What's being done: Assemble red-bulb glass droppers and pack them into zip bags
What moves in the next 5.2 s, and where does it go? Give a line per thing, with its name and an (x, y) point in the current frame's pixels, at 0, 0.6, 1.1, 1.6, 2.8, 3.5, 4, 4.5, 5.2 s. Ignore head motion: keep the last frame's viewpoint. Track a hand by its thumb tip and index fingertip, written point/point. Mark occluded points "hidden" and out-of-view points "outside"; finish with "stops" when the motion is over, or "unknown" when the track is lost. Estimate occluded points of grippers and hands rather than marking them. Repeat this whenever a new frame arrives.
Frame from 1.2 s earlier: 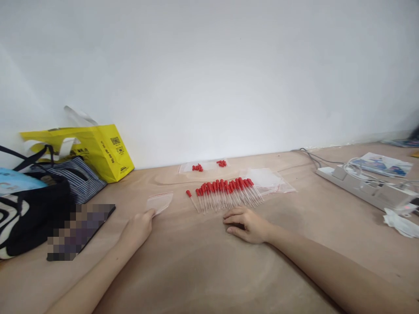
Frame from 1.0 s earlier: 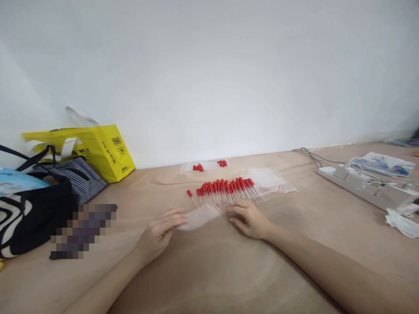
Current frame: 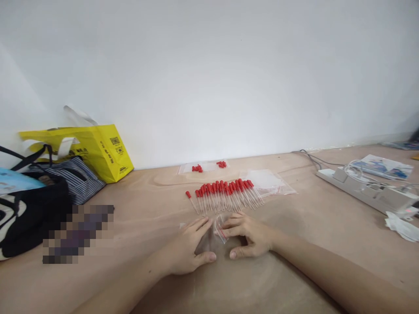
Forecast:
clear zip bag: (215, 234) (214, 236) (214, 233) (217, 231) (218, 232) (219, 233) (219, 226) (221, 236) (218, 232)
red-bulb glass dropper: hidden hidden hidden (227, 195) (220, 228) (219, 231) (218, 225) (218, 234) (213, 231)
left hand: (214, 257)/(213, 220) (217, 259)/(215, 219) (216, 247)/(213, 215) (216, 248)/(215, 216) (216, 245)/(216, 218) (208, 250)/(211, 226) (198, 220)/(193, 209) (209, 241)/(217, 230) (209, 242)/(216, 231)
right hand: (232, 262)/(216, 239) (222, 227)/(230, 237) (223, 221)/(223, 227) (224, 182)/(227, 184) (232, 223)/(233, 221) (234, 226)/(231, 228) (231, 219)/(232, 222) (229, 225)/(225, 229) (238, 180)/(240, 181)

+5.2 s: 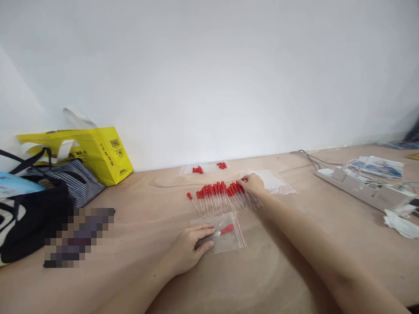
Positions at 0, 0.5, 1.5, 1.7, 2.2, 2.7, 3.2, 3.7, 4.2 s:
red-bulb glass dropper: (247, 190) (254, 197) (227, 229) (220, 236) (218, 235) (218, 235) (218, 235) hidden hidden
red-bulb glass dropper: hidden hidden hidden hidden hidden (244, 190) (255, 198) (233, 225) (222, 232)
right hand: (239, 181)/(241, 181) (256, 178)/(257, 184) (237, 225)/(238, 224) (234, 231)/(234, 232) (240, 207)/(239, 208) (237, 181)/(237, 182) (259, 179)/(258, 180) (243, 210)/(246, 212) (237, 231)/(236, 230)

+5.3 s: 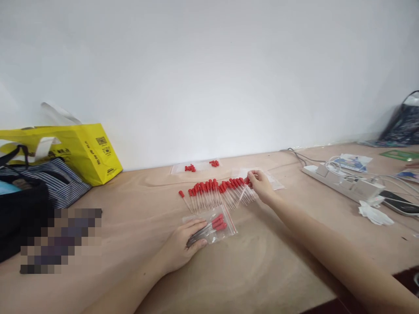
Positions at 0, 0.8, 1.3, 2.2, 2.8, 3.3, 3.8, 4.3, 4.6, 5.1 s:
red-bulb glass dropper: (243, 192) (240, 206) (230, 214) (210, 225) hidden hidden hidden hidden hidden hidden
red-bulb glass dropper: hidden hidden hidden hidden hidden (219, 189) (238, 201) (220, 211) (216, 215) (209, 222)
right hand: (247, 172)/(246, 177) (249, 189)/(248, 195) (241, 203)/(241, 204) (224, 220)/(227, 216) (225, 198)/(227, 202) (214, 176)/(217, 178) (247, 183)/(249, 189) (229, 200)/(232, 202) (225, 206)/(229, 204) (219, 214)/(220, 213)

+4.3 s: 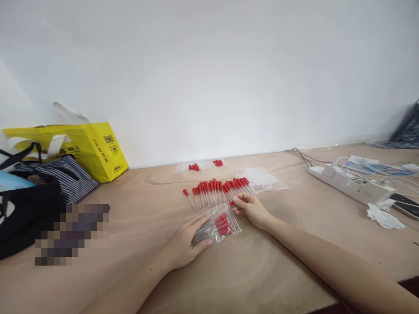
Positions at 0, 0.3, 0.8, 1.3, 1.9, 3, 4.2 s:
clear zip bag: (217, 224) (216, 225) (216, 225) (217, 227) (185, 232) (180, 213) (179, 210)
red-bulb glass dropper: (224, 209) (220, 213) (213, 220) (210, 221) hidden hidden hidden
left hand: (210, 240)/(212, 217) (209, 240)/(211, 215) (209, 240)/(211, 216) (209, 244)/(212, 222) (173, 229)/(182, 219) (175, 238)/(177, 230) (185, 223)/(190, 222)
right hand: (233, 199)/(236, 201) (229, 204)/(233, 203) (223, 212)/(224, 211) (230, 211)/(226, 207) (195, 236)/(202, 229) (194, 231)/(192, 220) (192, 220)/(199, 222)

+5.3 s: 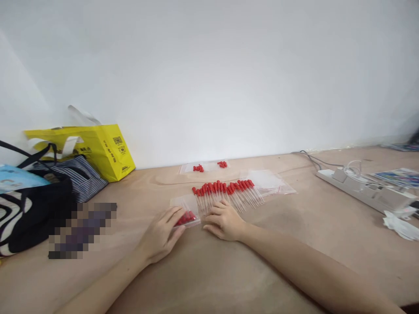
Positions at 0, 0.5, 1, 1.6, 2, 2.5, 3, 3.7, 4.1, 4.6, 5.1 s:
clear zip bag: (185, 211) (177, 205) (175, 203) stops
clear zip bag: hidden (272, 183) (268, 186) (214, 247) (212, 243) (211, 240) (212, 240) (211, 236) (212, 237) (216, 232) (223, 230)
red-bulb glass dropper: hidden hidden hidden hidden hidden hidden hidden (236, 193) (239, 193) (246, 209) (229, 223)
left hand: (180, 226)/(185, 212) (173, 215)/(180, 205) (173, 213)/(179, 203) (203, 247)/(212, 225) (215, 260)/(217, 224) (219, 260)/(217, 225) (214, 261)/(213, 220) (212, 257)/(212, 220) (213, 256)/(213, 221) (219, 248)/(220, 217) (225, 244)/(227, 217)
right hand: (204, 229)/(206, 223) (260, 182)/(264, 181) (270, 179)/(272, 182) (225, 229)/(226, 227) (228, 231)/(233, 236) (230, 255)/(227, 245) (239, 286)/(218, 258) (230, 185)/(234, 186) (233, 178)/(235, 183) (257, 190)/(256, 195) (235, 217)/(239, 218)

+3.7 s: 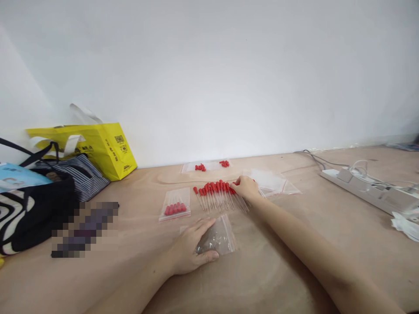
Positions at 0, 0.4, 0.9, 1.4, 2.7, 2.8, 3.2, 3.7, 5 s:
clear zip bag: (215, 236) (216, 237) (220, 231) (228, 230) stops
red-bulb glass dropper: (239, 193) (242, 193) (251, 208) (233, 223) (222, 230) stops
red-bulb glass dropper: hidden hidden hidden hidden (248, 191) (251, 189) (263, 201) (254, 212) (225, 230)
left hand: (216, 257)/(216, 220) (217, 256)/(216, 221) (223, 248)/(224, 216) (230, 245)/(231, 217) (218, 245)/(220, 227) (218, 245)/(220, 227) (215, 244)/(221, 226) (214, 247)/(220, 226) (214, 247)/(219, 221)
right hand: (232, 184)/(237, 186) (236, 177)/(238, 182) (261, 189)/(260, 195) (239, 217)/(243, 218) (239, 182)/(239, 183) (243, 180)/(243, 181) (268, 181)/(267, 182) (261, 192)/(262, 195) (240, 218)/(239, 222)

